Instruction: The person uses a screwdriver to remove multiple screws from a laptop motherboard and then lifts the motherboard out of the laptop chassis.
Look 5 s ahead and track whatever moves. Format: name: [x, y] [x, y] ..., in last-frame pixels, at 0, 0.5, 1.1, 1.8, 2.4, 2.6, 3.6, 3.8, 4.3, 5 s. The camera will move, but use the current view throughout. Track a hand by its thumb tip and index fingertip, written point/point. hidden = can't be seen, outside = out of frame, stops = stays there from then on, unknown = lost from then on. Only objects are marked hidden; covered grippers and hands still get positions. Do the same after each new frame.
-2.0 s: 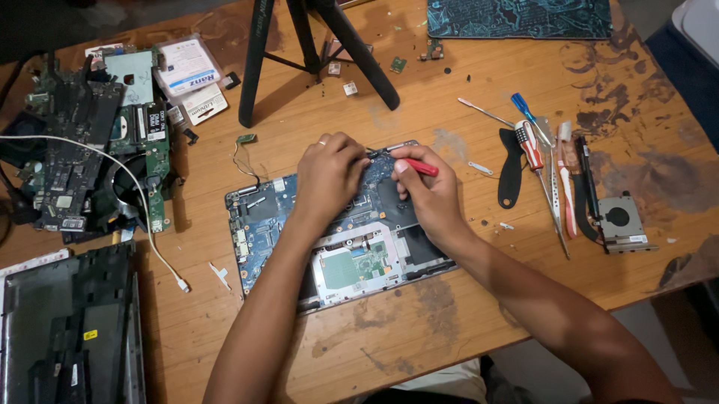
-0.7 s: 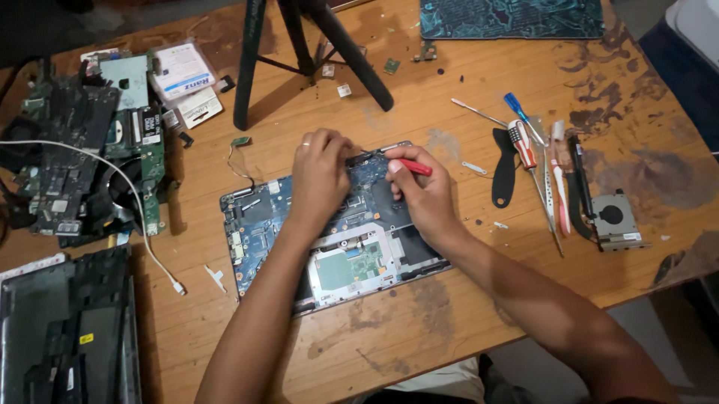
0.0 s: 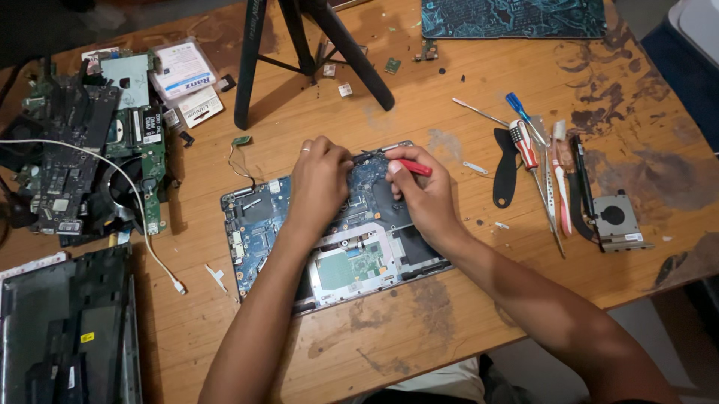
red-handled screwdriver: [410, 165] [409, 166] [408, 167] [408, 168] [409, 166] [409, 166] [442, 161] [444, 156] [461, 132] [411, 158]
left hand: [348, 163]/[348, 160] [346, 164]/[352, 160] [349, 165]/[347, 161] [358, 158]/[358, 157] [359, 155]/[358, 156] [360, 154]/[358, 152] [376, 129]/[372, 128] [371, 125]/[365, 115] [230, 185]/[227, 176] [224, 220]/[214, 214]
right hand: [393, 164]/[387, 156] [393, 164]/[387, 156] [390, 166]/[384, 158] [390, 166]/[385, 159] [391, 165]/[385, 158] [392, 165]/[386, 158] [425, 152]/[418, 145] [429, 147]/[422, 141] [449, 122]/[436, 114] [398, 162]/[396, 150]

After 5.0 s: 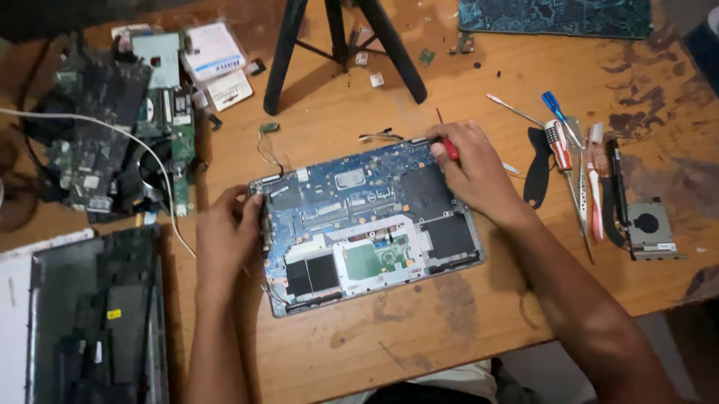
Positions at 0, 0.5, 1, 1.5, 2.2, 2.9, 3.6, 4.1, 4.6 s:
red-handled screwdriver: [448, 145] [441, 149] [425, 164] [408, 180] [407, 182] [405, 182] [401, 186] stops
left hand: [255, 197]/[245, 191] [257, 198]/[251, 195] [260, 211]/[253, 208] [235, 229]/[230, 223] [325, 235]/[321, 231] [327, 233]/[325, 229] [298, 222]/[293, 219] [324, 240]/[318, 234] [325, 240]/[322, 236]
right hand: [435, 148]/[433, 136] [425, 149]/[425, 137] [403, 174]/[408, 154] [395, 202]/[395, 176] [396, 201]/[395, 175] [396, 202]/[394, 176] [393, 205]/[391, 181] stops

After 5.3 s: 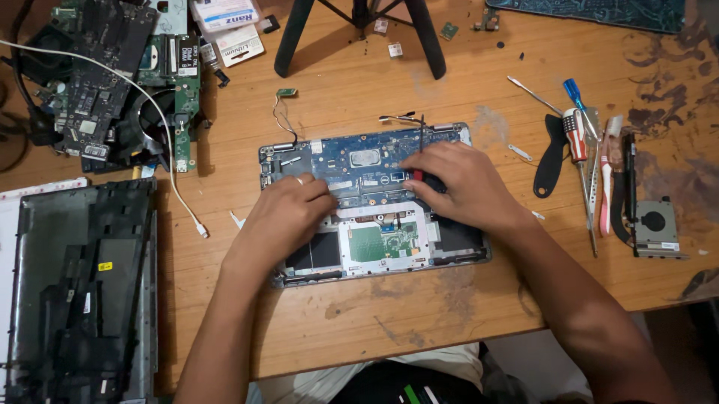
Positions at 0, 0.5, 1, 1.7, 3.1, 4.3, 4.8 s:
red-handled screwdriver: [419, 169] [419, 173] [413, 182] [397, 210] [376, 213] [445, 150] [446, 145]
left hand: [320, 214]/[329, 206] [334, 219]/[327, 214] [330, 212]/[322, 212] [323, 209]/[320, 205] [333, 213]/[323, 205] stops
right hand: [406, 186]/[406, 166] [405, 190]/[405, 171] [403, 196]/[404, 179] [393, 217]/[385, 200] [377, 219]/[367, 209] [438, 153]/[435, 136] [437, 147]/[434, 131]

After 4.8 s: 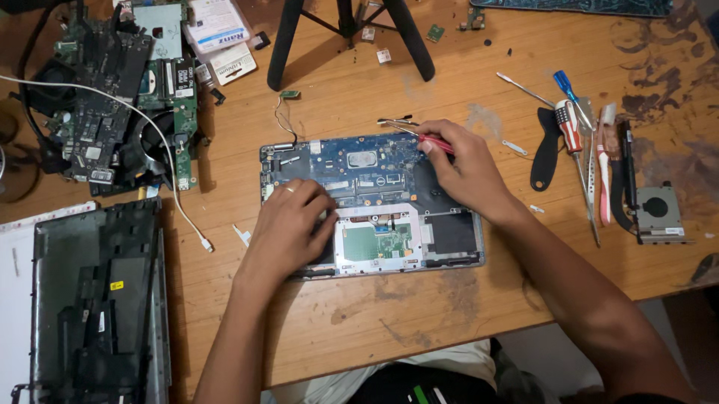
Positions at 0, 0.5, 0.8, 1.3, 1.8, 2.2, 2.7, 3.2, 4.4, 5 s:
red-handled screwdriver: [435, 143] [442, 135] [467, 126] [476, 118] [472, 119] [478, 144] [476, 147] [471, 150] [480, 122] [493, 105]
left hand: [333, 215]/[330, 208] [286, 191]/[270, 177] [271, 199]/[251, 191] [275, 208]/[256, 193] [256, 211]/[246, 212] [283, 265]/[276, 265] [265, 271]/[251, 256] [264, 166]/[257, 163] [252, 167]/[254, 164] [255, 168]/[257, 166]
right hand: [426, 145]/[422, 130] [444, 144]/[435, 120] [479, 137]/[465, 118] [481, 127]/[470, 108] [474, 127]/[467, 109] [458, 133]/[467, 127] [455, 137]/[463, 132] [451, 142]/[462, 134] [465, 119]/[469, 110] [476, 113]/[491, 89]

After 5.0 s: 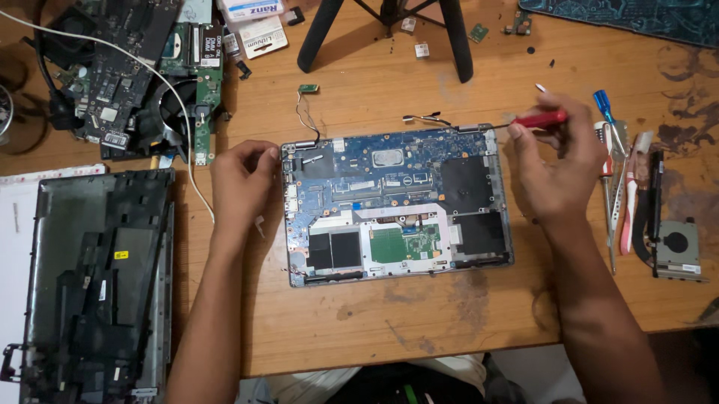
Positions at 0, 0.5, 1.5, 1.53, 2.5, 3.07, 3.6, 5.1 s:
red-handled screwdriver: [537, 120] [617, 98] [535, 105] [536, 104] [530, 104] [525, 106] [520, 107] [510, 88]
left hand: [273, 152]/[275, 150] [273, 152]/[273, 149] [282, 152]/[276, 144] [282, 152]/[276, 144] [281, 152]/[275, 145] [280, 152]/[274, 145] [263, 130]/[261, 130] [499, 118]/[494, 107]
right hand: [517, 126]/[538, 102] [590, 111]/[646, 74] [523, 113]/[548, 74] [522, 113]/[547, 73] [519, 116]/[541, 72] [489, 102]/[496, 94] [532, 51]/[519, 44] [509, 93]/[509, 85]

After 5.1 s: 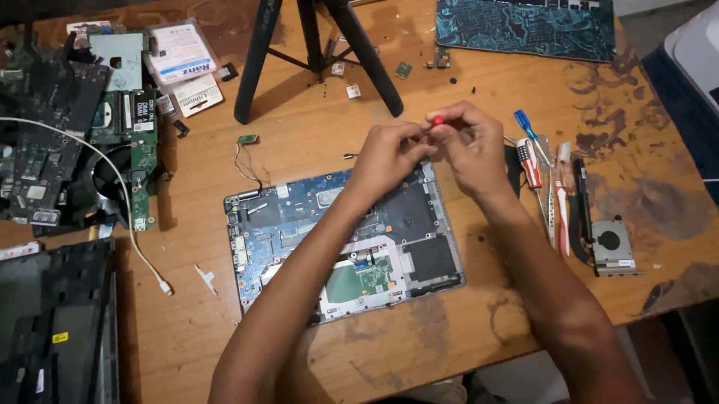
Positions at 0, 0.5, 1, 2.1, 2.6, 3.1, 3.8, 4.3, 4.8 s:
red-handled screwdriver: [436, 122] [440, 125] [443, 126] [445, 126] [460, 112] [473, 106] [519, 85] [463, 122] [447, 137]
left hand: [431, 149]/[426, 139] [433, 148]/[429, 142] [433, 151]/[431, 145] [428, 149]/[428, 142] [426, 152]/[429, 146] [428, 157]/[425, 153] [467, 142]/[465, 143] [418, 140]/[418, 139] [432, 166]/[432, 158]
right hand: [435, 127]/[435, 120] [443, 120]/[441, 106] [449, 128]/[455, 109] [452, 123]/[437, 118] [463, 113]/[464, 98] [478, 106]/[482, 91] [530, 82]/[533, 69] [465, 128]/[468, 114] [447, 144]/[450, 132]

